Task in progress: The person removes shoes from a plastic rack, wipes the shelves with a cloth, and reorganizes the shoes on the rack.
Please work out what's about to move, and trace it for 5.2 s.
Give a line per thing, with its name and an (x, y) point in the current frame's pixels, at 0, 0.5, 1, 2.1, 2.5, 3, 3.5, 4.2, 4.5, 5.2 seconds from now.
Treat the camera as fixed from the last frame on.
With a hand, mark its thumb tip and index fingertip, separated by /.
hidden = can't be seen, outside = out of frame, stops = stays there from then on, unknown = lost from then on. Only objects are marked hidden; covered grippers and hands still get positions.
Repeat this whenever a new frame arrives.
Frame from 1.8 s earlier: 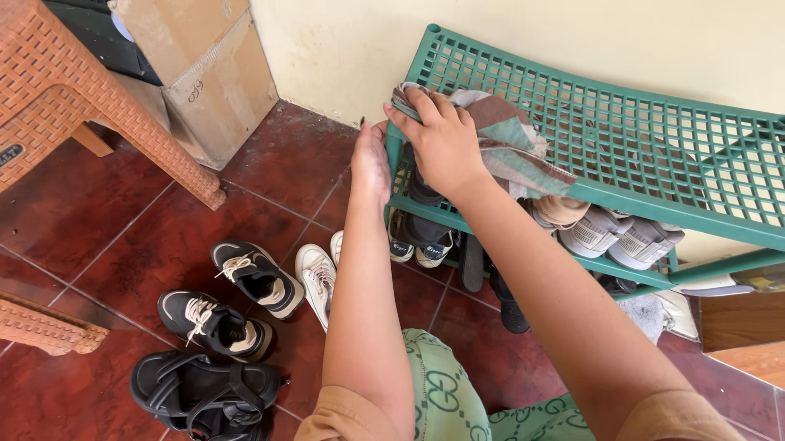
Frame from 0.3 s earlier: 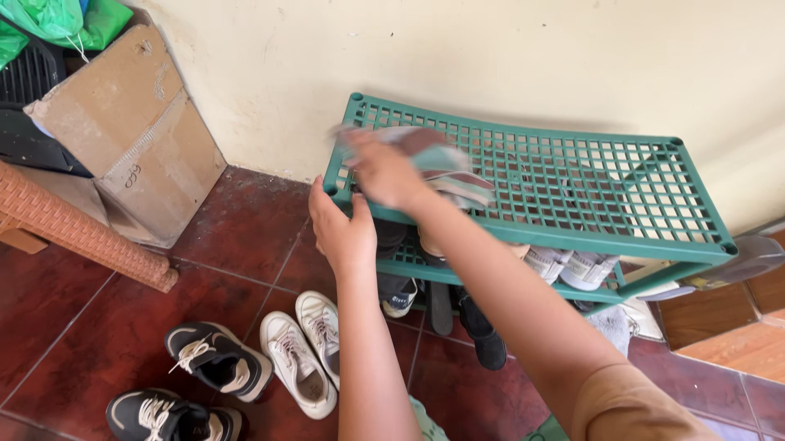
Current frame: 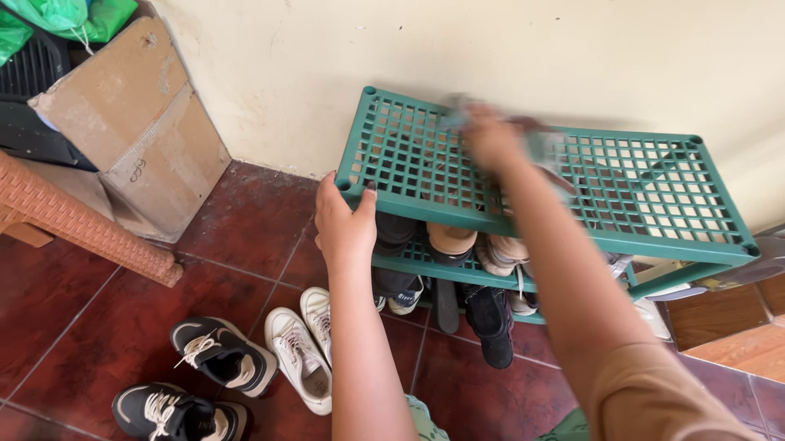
striped grey, brown and green cloth: (525, 147) (591, 155) (387, 139) (413, 137) (394, 138) (403, 150) (367, 169) (364, 157) (402, 192) (493, 207)
left hand: (371, 190)/(330, 171) (374, 189)/(334, 175) (376, 198)/(337, 185) (378, 195)/(333, 184) (380, 197)/(333, 185) (380, 192)/(333, 185) (380, 194)/(332, 190) (383, 194)/(339, 190) (378, 226)/(342, 182) (364, 187)/(357, 165)
right hand: (464, 131)/(469, 102) (532, 137)/(543, 107) (346, 173)/(321, 160) (399, 161)/(366, 157) (378, 167)/(342, 168) (406, 180)/(375, 177) (368, 180)/(347, 159) (367, 158)/(361, 147) (428, 205)/(391, 201) (456, 232)/(463, 231)

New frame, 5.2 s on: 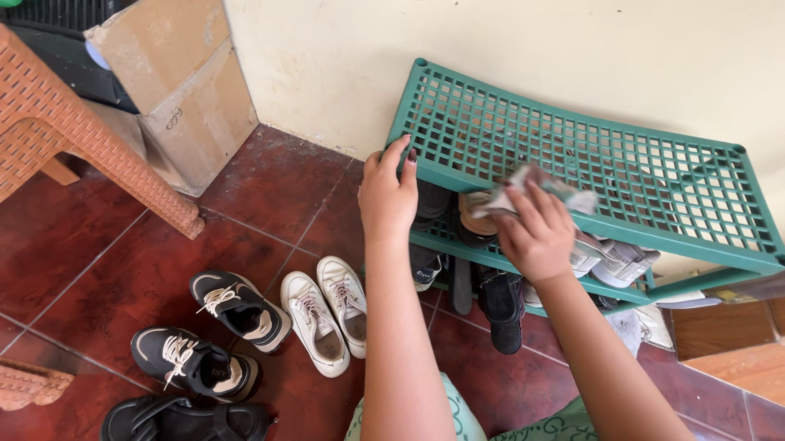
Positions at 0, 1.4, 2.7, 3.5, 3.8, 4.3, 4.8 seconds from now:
striped grey, brown and green cloth: (537, 192) (506, 187) (737, 235) (714, 242) (672, 219) (600, 179) (628, 147)
left hand: (411, 159)/(405, 137) (408, 162)/(405, 140) (548, 216)/(544, 190) (563, 246)/(583, 202) (562, 246)/(586, 203) (564, 249)/(581, 204) (553, 253)/(574, 206)
right hand: (496, 213)/(503, 213) (477, 205)/(492, 210) (719, 246)/(717, 239) (657, 244)/(705, 228) (635, 242)/(652, 212) (608, 206)/(597, 176) (614, 177)/(617, 143)

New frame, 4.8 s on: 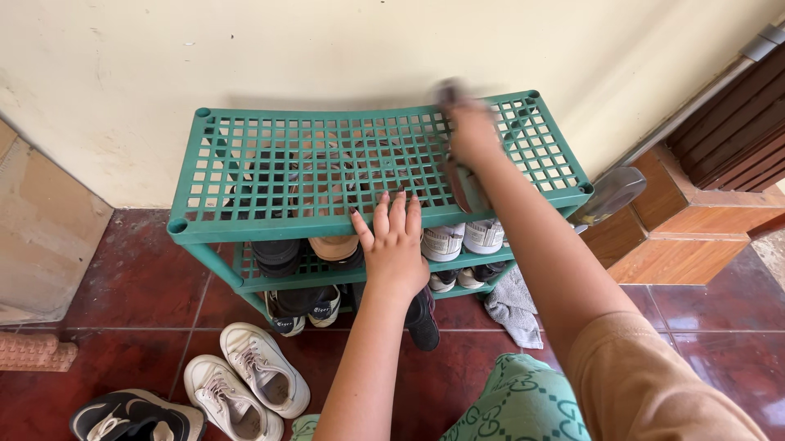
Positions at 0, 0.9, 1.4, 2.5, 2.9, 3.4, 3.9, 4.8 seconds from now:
striped grey, brown and green cloth: (456, 116) (471, 105) (416, 109) (367, 116) (359, 124) stops
left hand: (411, 250)/(411, 199) (420, 233)/(406, 198) (387, 217)/(352, 188) stops
right hand: (455, 148)/(447, 115) (468, 131)/(467, 111) (407, 143)/(422, 116) (374, 139)/(357, 130) (381, 150)/(350, 139) (376, 158)/(347, 149) (368, 153)/(346, 142) (375, 157)/(346, 149)

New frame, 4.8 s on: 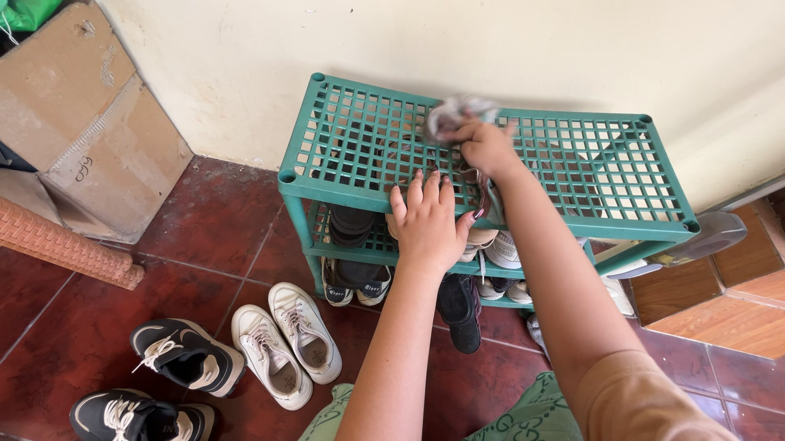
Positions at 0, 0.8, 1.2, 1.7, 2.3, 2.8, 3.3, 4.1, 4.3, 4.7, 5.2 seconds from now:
striped grey, brown and green cloth: (456, 119) (457, 122) (491, 116) (475, 131) (488, 122) (439, 129) (438, 143) (443, 142) (442, 145) (465, 132) (470, 140)
left hand: (472, 215)/(445, 179) (472, 216)/(446, 182) (472, 215)/(447, 181) (472, 215)/(445, 182) (473, 215)/(443, 180) (461, 210)/(445, 185) (462, 210)/(446, 187) (465, 213)/(397, 167) stops
right hand: (462, 152)/(434, 139) (467, 155)/(447, 142) (480, 150)/(478, 124) (488, 165)/(467, 149) (480, 145)/(494, 114) (461, 159)/(435, 142) (442, 172)/(417, 165) (466, 174)/(434, 156) (466, 186)/(426, 172) (477, 167)/(456, 144) (485, 176)/(464, 151)

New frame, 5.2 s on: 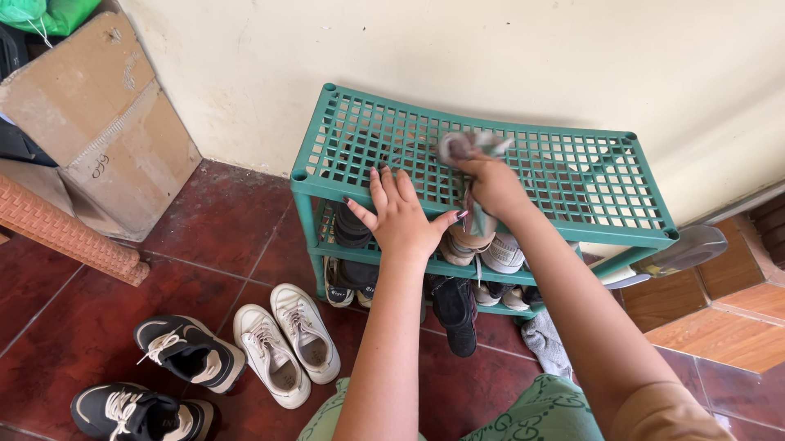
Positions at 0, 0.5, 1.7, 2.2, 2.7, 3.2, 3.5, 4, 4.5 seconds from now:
striped grey, brown and green cloth: (469, 148) (456, 151) (465, 154) (533, 157) (485, 140) (525, 124) (527, 126) (587, 131) (566, 130)
left hand: (458, 215)/(397, 172) (458, 215)/(396, 174) (455, 214)/(402, 174) (460, 214)/(399, 168) (504, 240)/(472, 191) (499, 240)/(468, 190) (498, 241)/(468, 191) (491, 222)/(469, 191) (535, 262)/(519, 207)
right hand: (482, 183)/(463, 159) (467, 186)/(447, 166) (476, 191)/(456, 177) (545, 187)/(525, 164) (490, 173)/(475, 155) (520, 145)/(512, 132) (521, 147)/(508, 131) (560, 153)/(563, 142) (552, 146)/(557, 132)

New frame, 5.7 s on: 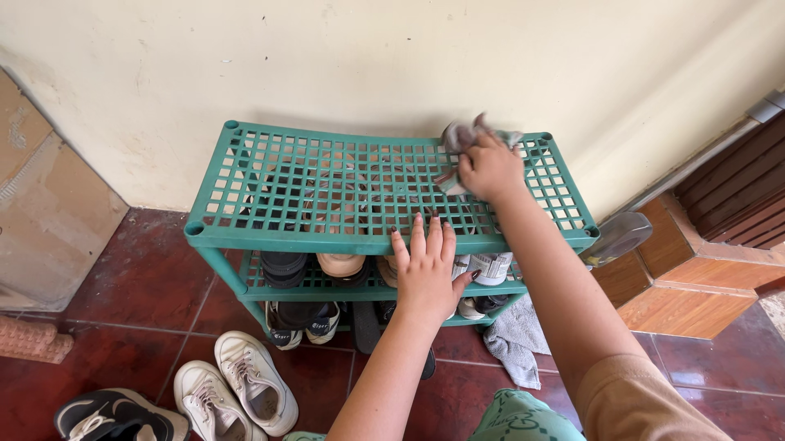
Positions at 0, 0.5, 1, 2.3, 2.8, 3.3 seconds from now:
striped grey, brown and green cloth: (471, 142) (484, 137) (473, 143) (464, 156) (471, 150) (454, 157)
right hand: (465, 161)/(465, 154) (481, 159)/(480, 138) (474, 166)/(468, 149) (477, 174)/(458, 164) (486, 159)/(472, 148) (472, 173)/(452, 167)

